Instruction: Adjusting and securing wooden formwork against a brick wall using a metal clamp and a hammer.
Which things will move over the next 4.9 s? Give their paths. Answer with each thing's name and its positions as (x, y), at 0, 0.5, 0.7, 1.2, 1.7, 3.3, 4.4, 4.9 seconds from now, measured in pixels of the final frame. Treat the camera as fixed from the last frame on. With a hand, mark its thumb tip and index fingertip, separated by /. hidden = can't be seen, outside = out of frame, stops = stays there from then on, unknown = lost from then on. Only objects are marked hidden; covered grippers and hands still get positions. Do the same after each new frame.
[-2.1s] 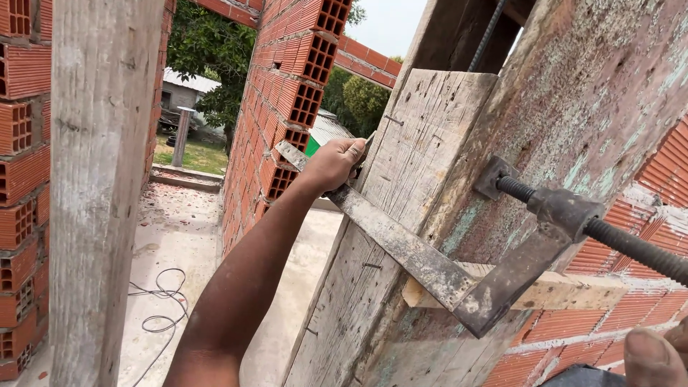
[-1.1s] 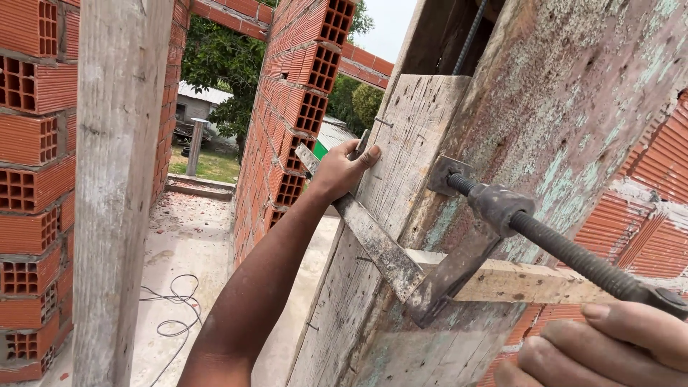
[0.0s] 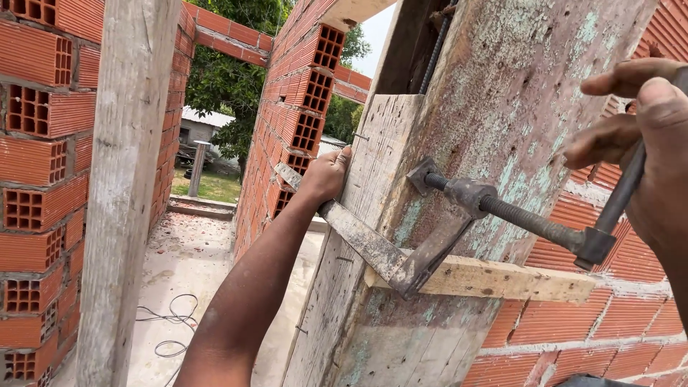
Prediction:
metal screw clamp: (441, 242) (427, 241) (408, 244) (429, 234) (418, 230) (425, 248) (432, 242) (472, 213)
left hand: (350, 147)/(343, 153) (344, 144)/(338, 150) (341, 141)/(339, 150) (345, 143)/(340, 155) (341, 142)/(339, 151) (399, 260)/(389, 199) (403, 269)/(410, 233) (404, 259)/(412, 235)
right hand: (641, 93)/(623, 81) (445, 379)/(433, 356) (453, 232)/(427, 200) (506, 346)/(521, 322) (609, 36)/(562, 66) unknown

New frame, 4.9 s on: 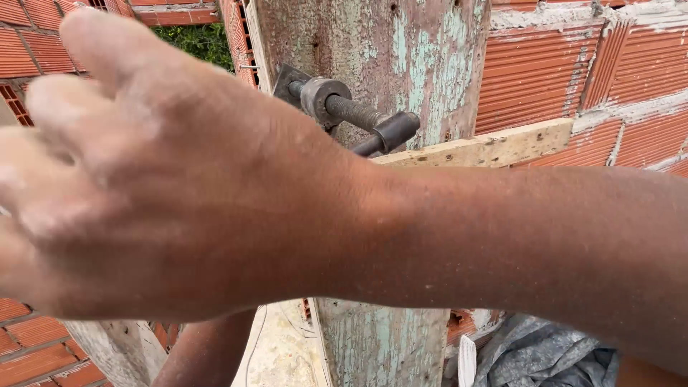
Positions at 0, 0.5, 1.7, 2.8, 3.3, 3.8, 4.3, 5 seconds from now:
metal screw clamp: (328, 110) (325, 150) hidden hidden hidden hidden hidden hidden
left hand: (327, 179)/(326, 151) (325, 171)/(320, 158) outside outside outside unknown
right hand: (184, 141)/(134, 125) (519, 49)/(510, 64) outside outside outside outside outside outside

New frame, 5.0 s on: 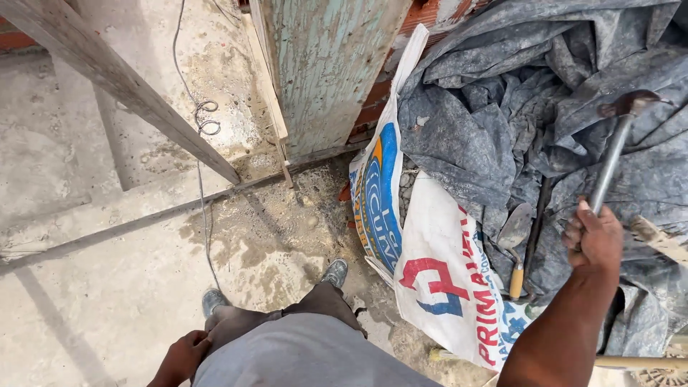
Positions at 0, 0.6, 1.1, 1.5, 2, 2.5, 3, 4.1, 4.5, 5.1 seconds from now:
claw hammer with metal handle: (611, 159) (238, 264) (245, 313) (125, 182) (100, 200) (87, 142) (133, 71) (188, 17) (224, 10) (219, 11)
left hand: (207, 341)/(207, 345) (71, 342)/(82, 336) outside unknown
right hand: (581, 210)/(578, 212) (219, 285)/(237, 294) (233, 330)/(237, 333) (104, 186)/(118, 197) (67, 221)/(67, 215) (63, 142)/(56, 143) (108, 46)/(105, 54) outside outside outside

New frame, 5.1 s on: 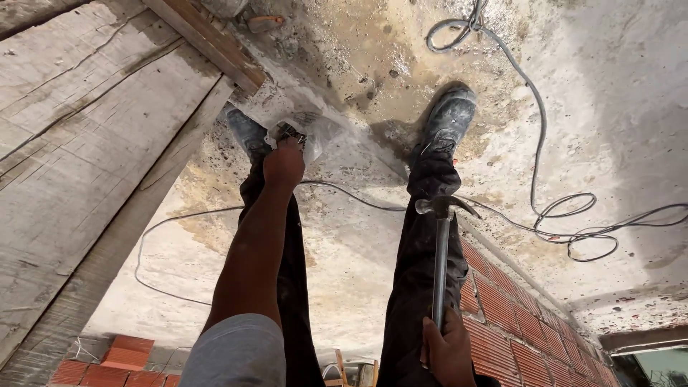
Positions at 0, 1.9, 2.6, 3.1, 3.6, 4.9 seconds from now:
claw hammer with metal handle: (441, 269) outside hidden hidden hidden hidden
left hand: (295, 153)/(293, 149) outside unknown
right hand: (426, 318)/(425, 315) outside unknown

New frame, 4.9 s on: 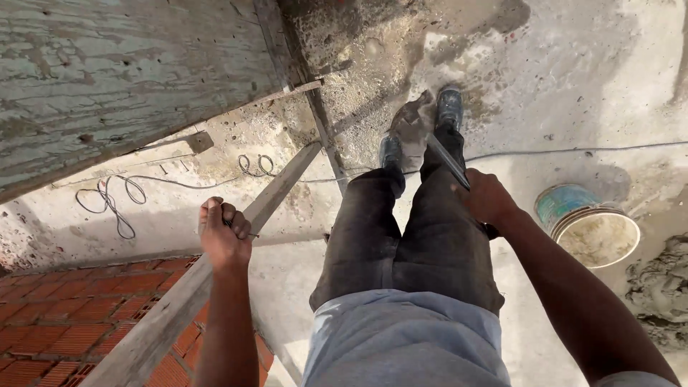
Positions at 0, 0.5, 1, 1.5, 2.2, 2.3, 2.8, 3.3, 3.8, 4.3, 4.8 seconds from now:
claw hammer with metal handle: (451, 167) (372, 130) (317, 130) (314, 117) (348, 144) (361, 149) (397, 137) (396, 133) (373, 111) (372, 138) (374, 127)
bunch of nails: (231, 226) (234, 144) (238, 122) (236, 119) (237, 121) (237, 125) (242, 136) (315, 137) (352, 109) hidden hidden
single steel nail: hidden hidden hidden hidden hidden hidden hidden hidden hidden (349, 149) (325, 81)
left hand: (214, 207)/(220, 209) (207, 129)/(216, 123) (227, 112)/(227, 108) (225, 111)/(226, 109) (220, 108)/(220, 100) (219, 108)/(219, 102) (217, 112)/(223, 110) (315, 119)/(320, 130) (351, 95)/(355, 105) (344, 150)/(342, 149) (325, 85)/(326, 84)
right hand: (456, 194)/(464, 193) (395, 139)/(398, 136) (337, 142)/(336, 138) (332, 120)/(333, 120) (350, 162)/(354, 166) (354, 163)/(357, 163) (386, 150)/(387, 152) (383, 146)/(384, 147) (357, 131)/(356, 133) (353, 151)/(356, 151) (357, 139)/(355, 143)

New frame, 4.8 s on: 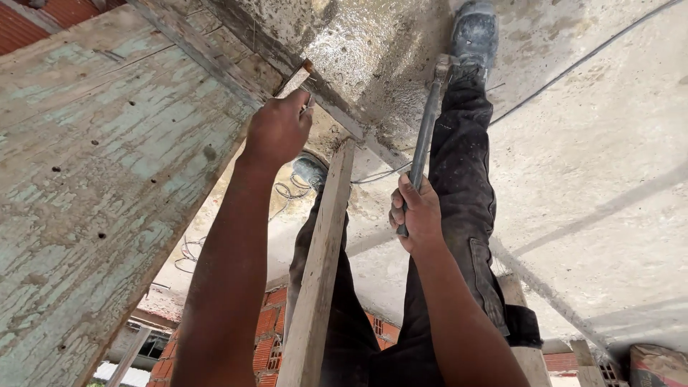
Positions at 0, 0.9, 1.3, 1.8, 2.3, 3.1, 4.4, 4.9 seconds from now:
claw hammer with metal handle: (424, 140) (408, 153) (370, 110) (317, 87) (301, 94) (304, 98) (366, 86) (326, 162)
single steel nail: (307, 104) (226, 121) (274, 77) (281, 76) (277, 76) hidden hidden hidden
left hand: (309, 113)/(310, 106) (228, 122)/(224, 122) (274, 86)/(274, 74) (281, 87)/(282, 72) (277, 91)/(271, 82) (273, 89)/(275, 84) (290, 80)/(272, 73) (261, 98)/(247, 94)
right hand: (403, 177)/(402, 183) (400, 182)/(397, 191) (371, 159)/(366, 158) (312, 120)/(319, 125) (299, 130)/(306, 132) (304, 128)/(305, 129) (347, 116)/(346, 110) (311, 176)/(309, 174)

